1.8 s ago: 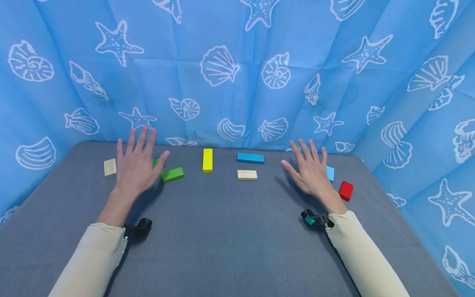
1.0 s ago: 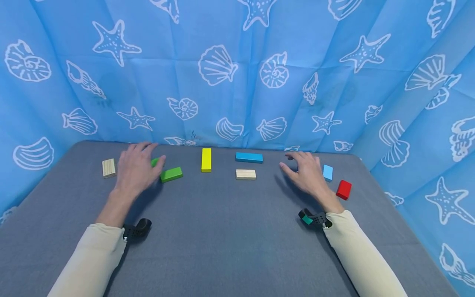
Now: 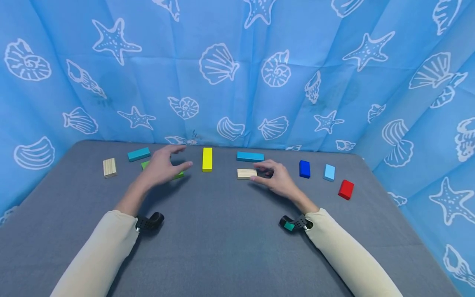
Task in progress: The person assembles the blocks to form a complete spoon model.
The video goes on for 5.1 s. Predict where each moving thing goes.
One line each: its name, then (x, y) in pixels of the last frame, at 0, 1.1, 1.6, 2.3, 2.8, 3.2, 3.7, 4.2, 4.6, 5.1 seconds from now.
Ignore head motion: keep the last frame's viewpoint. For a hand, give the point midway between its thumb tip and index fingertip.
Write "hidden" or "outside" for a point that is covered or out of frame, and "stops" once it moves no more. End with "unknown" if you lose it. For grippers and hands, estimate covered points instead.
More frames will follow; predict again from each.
long yellow block: (207, 159) (208, 158) (214, 163) (233, 195) (235, 200) stops
left hand: (193, 155) (213, 158) (219, 163) (240, 194) (240, 200) (240, 200) (241, 196) (241, 201) stops

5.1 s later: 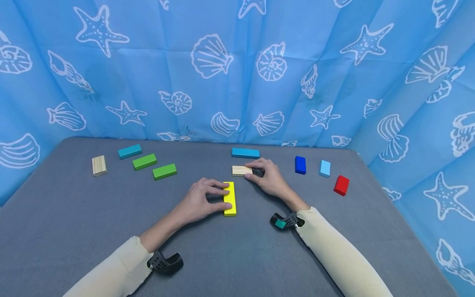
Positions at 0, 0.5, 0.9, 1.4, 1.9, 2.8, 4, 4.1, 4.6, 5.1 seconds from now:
natural wood block: (242, 171) (232, 175) (230, 176) stops
right hand: (250, 170) (241, 174) (238, 176) (237, 177) (238, 177) (238, 177) (250, 169) (256, 167) (308, 162) (347, 173)

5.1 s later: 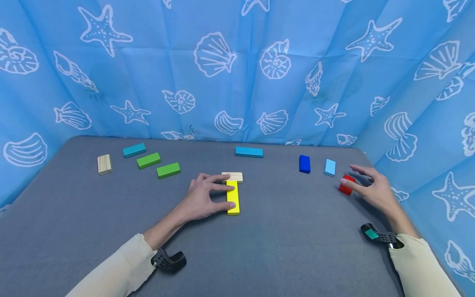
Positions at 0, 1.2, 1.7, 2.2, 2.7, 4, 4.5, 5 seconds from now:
red block: (347, 185) (347, 184) (344, 177) (329, 177) (313, 183) (248, 212) (240, 222) (237, 226)
right hand: (352, 173) (353, 183) (349, 177) (334, 177) (317, 183) (252, 212) (243, 221) (241, 225)

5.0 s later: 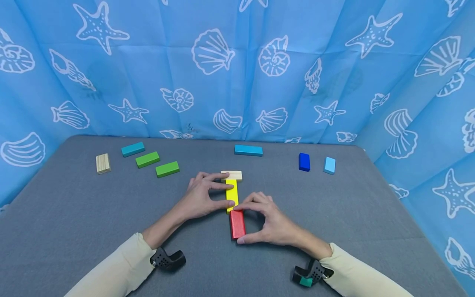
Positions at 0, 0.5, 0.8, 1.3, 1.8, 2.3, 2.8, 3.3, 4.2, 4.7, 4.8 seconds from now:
right hand: (240, 224) (238, 226) (238, 227) (238, 226) (260, 196) (300, 164) (324, 159) (335, 159) (334, 162) stops

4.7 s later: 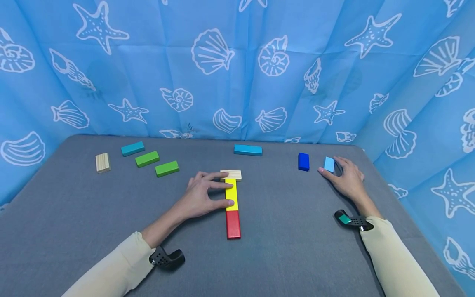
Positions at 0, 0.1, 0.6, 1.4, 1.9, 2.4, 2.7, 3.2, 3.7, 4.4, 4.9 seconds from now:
light blue block: (329, 164) (329, 164) (329, 166) (330, 166) (331, 164) (319, 158) (305, 162) (280, 180) (263, 201) (241, 242) (238, 249)
right hand: (333, 164) (333, 164) (333, 164) (334, 164) (334, 163) (323, 156) (309, 161) (283, 180) (265, 202) (243, 239) (240, 249)

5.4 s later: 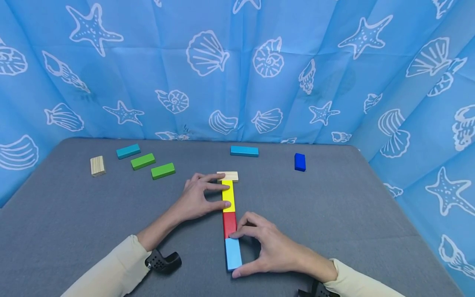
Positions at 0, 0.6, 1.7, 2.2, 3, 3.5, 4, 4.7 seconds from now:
right hand: (236, 254) (235, 256) (235, 261) (236, 256) (252, 207) (261, 169) (260, 152) (257, 152)

